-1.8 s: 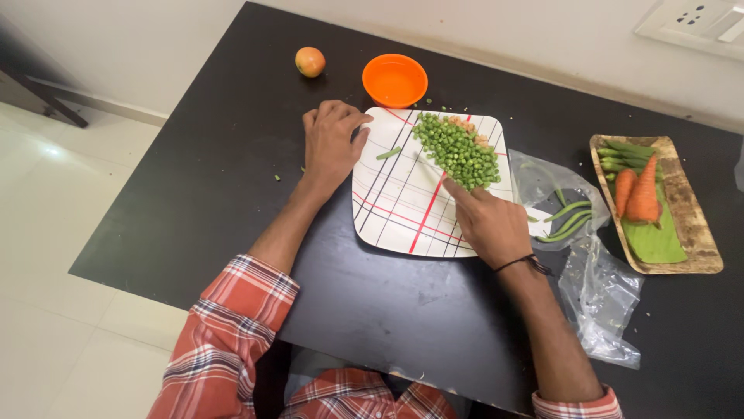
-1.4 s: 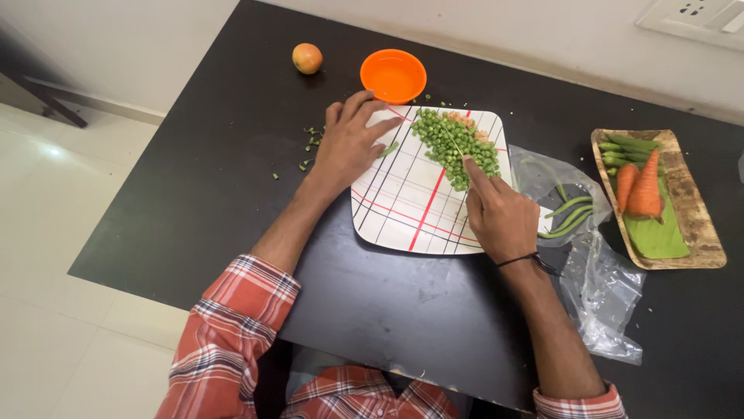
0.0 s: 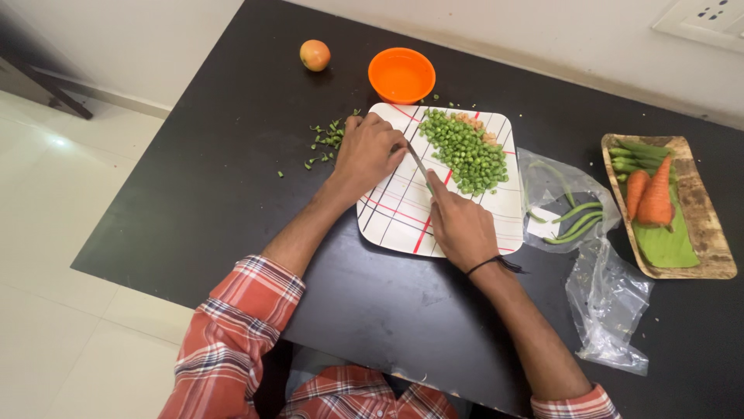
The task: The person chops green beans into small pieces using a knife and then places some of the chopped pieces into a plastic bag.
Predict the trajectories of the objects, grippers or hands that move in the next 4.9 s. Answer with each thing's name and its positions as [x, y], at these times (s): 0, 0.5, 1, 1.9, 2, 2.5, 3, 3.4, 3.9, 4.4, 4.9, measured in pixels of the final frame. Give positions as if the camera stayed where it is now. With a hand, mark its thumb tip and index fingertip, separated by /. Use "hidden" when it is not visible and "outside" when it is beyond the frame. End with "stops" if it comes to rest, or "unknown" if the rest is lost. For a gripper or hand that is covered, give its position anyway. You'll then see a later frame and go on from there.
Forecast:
green-handled knife: [427, 178] [420, 172] [442, 182] [466, 161] [464, 161] [461, 161] [434, 172] [425, 177] [417, 172] [441, 178] [449, 173]
short green bean piece: [400, 148] [403, 147] [403, 151] [403, 158] [408, 162] [403, 152] [404, 152] [402, 151] stops
left hand: [404, 153]/[402, 150] [405, 148]/[401, 149] [402, 141]/[399, 139] [399, 157]/[406, 150] [402, 158]/[404, 151] [396, 157]/[392, 147] [398, 157]/[397, 152] [400, 157]/[400, 152] [400, 151]/[397, 148] [398, 143]/[395, 139] [400, 148]/[421, 134]
right hand: [433, 205]/[431, 171] [428, 203]/[421, 169] [455, 211]/[443, 180] [472, 195]/[471, 160] [469, 196]/[468, 161] [467, 195]/[467, 160] [441, 200]/[439, 167] [432, 207]/[428, 173] [423, 200]/[421, 168] [457, 210]/[446, 178] [467, 201]/[448, 173]

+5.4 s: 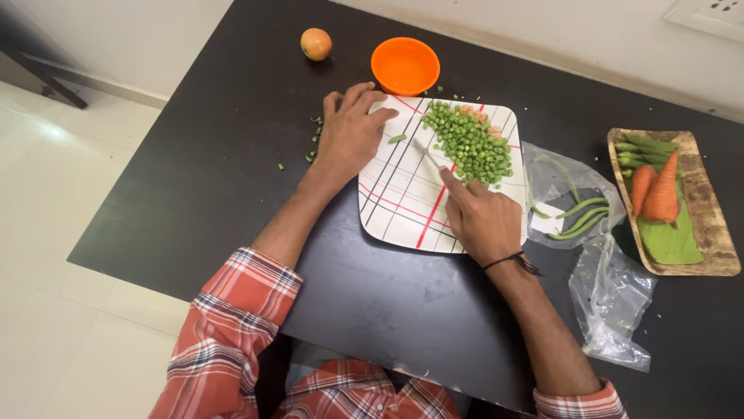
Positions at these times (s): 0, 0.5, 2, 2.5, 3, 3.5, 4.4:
green-handled knife: [442, 170] [459, 164] [430, 169] [420, 172] [421, 175] [443, 174] [450, 159]
left hand: [378, 127]/[393, 116] [382, 131]/[399, 118] [398, 150]/[394, 145] [399, 148]/[395, 144] [397, 148]/[391, 144] [396, 141]/[402, 124] [377, 127]/[382, 117]
right hand: [453, 198]/[443, 169] [467, 188]/[463, 163] [437, 197]/[436, 163] [425, 196]/[424, 165] [431, 209]/[427, 174] [463, 203]/[442, 174] [460, 196]/[455, 160]

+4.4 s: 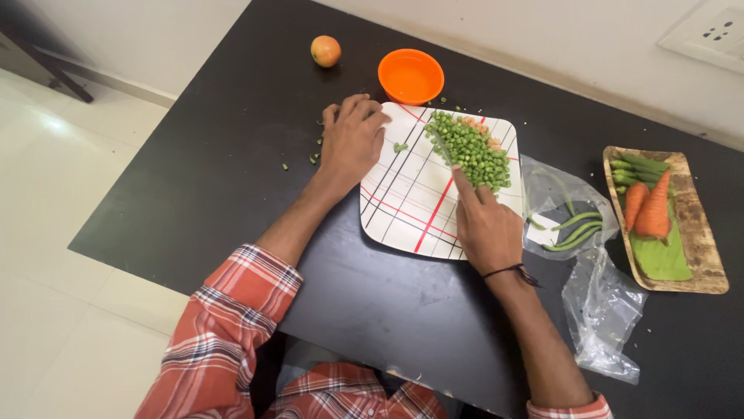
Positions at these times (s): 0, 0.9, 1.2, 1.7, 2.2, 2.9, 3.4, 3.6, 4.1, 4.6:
green-handled knife: [453, 168] [457, 168] [436, 180] [448, 169] [440, 174] [426, 181] [418, 176] [418, 178] [458, 167] [465, 167]
short green bean piece: [400, 148] [407, 162] [390, 122] [397, 135] [404, 153] stops
left hand: [383, 133]/[388, 123] [402, 163]/[401, 160] [390, 127]/[388, 119] [396, 140]/[394, 135] [398, 156]/[401, 145] [401, 155]/[399, 153] [399, 153]/[399, 152] [398, 150]/[396, 151] [399, 147]/[399, 140] [386, 138]/[399, 131]
right hand: [462, 204]/[458, 168] [465, 194]/[469, 169] [442, 202]/[438, 178] [456, 193]/[455, 168] [448, 202]/[447, 171] [433, 205]/[430, 176] [423, 201]/[423, 171] [426, 209]/[422, 179] [486, 205]/[458, 168] [481, 202]/[466, 168]

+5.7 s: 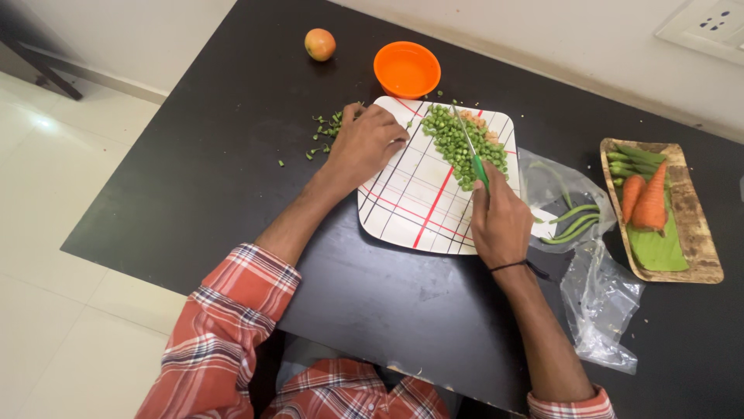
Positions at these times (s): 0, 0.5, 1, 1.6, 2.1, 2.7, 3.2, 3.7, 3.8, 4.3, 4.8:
green-handled knife: [474, 156] [473, 158] [432, 172] [419, 174] [420, 175] [436, 182] [453, 167] [446, 181] stops
left hand: [402, 146]/[403, 142] [401, 147]/[404, 136] [397, 150]/[395, 149] [399, 151]/[395, 147] [399, 151]/[396, 149] [393, 145]/[398, 141] [382, 119]/[389, 107] [416, 136]/[429, 119] [417, 137]/[431, 117] [424, 153]/[442, 130] [428, 158]/[448, 137]
right hand: [479, 181]/[484, 160] [477, 183]/[483, 159] [441, 201]/[442, 167] [426, 205]/[424, 173] [427, 203]/[424, 171] [451, 207]/[439, 181] [470, 201]/[457, 168] [470, 201]/[457, 176] [486, 196]/[474, 181] [583, 231]/[578, 226] [538, 212]/[541, 204]

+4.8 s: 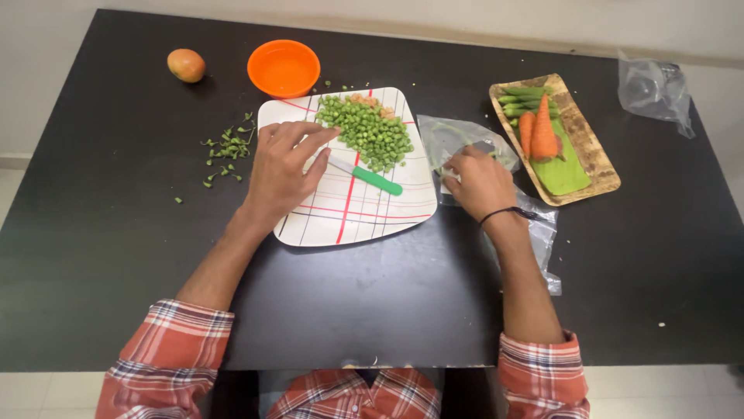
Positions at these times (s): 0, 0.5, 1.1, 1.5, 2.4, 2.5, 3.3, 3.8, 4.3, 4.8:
long green bean: [448, 173] [479, 162] [366, 151] [322, 120] [289, 44] [282, 52] [287, 81] [272, 57] [281, 70] [282, 26]
left hand: [326, 156]/[336, 132] [326, 155]/[336, 131] [347, 166]/[348, 135] [309, 136]/[306, 123] [221, 69]/[205, 36] [227, 63]/[212, 27] [274, 80]/[271, 80] [255, 62]/[248, 46] [272, 76]/[280, 55] [257, 68]/[255, 59]
right hand: [447, 178]/[449, 170] [501, 159]/[497, 154] [398, 149]/[394, 149] [407, 139]/[406, 128] [311, 53]/[309, 49] [304, 58]/[299, 53] [310, 78]/[301, 79] [309, 65]/[303, 67] [302, 64]/[296, 75] [302, 11]/[299, 10]

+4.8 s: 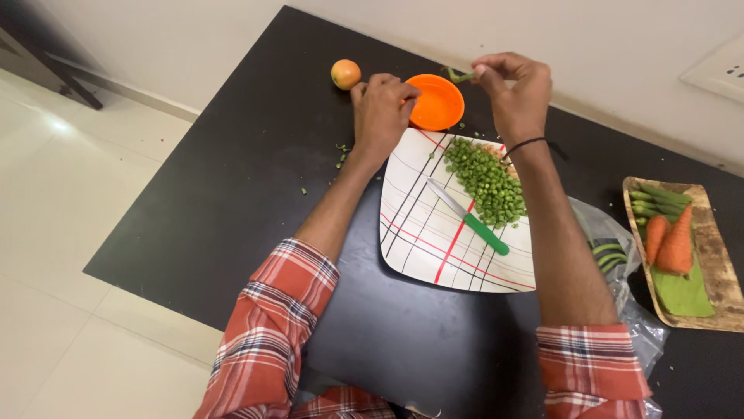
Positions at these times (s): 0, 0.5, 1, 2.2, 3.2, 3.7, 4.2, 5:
green-handled knife: [466, 216] [466, 216] [466, 216] [470, 220] [458, 209] [448, 206] [437, 192] [465, 210]
long green bean: [462, 77] [453, 107] [484, 188] [426, 166] [417, 190] stops
left hand: [415, 102]/[417, 94] [424, 98]/[430, 70] [447, 122]/[469, 92] [421, 171]/[419, 162] [430, 176]/[427, 175] [429, 175]/[426, 174] [427, 174]/[424, 176] [409, 190]/[426, 188]
right hand: [481, 68]/[477, 66] [464, 113]/[463, 115] [483, 184]/[483, 172] [476, 234]/[481, 227] [458, 229]/[464, 204] [451, 228]/[454, 199] [439, 216]/[440, 188] [470, 236]/[466, 208]

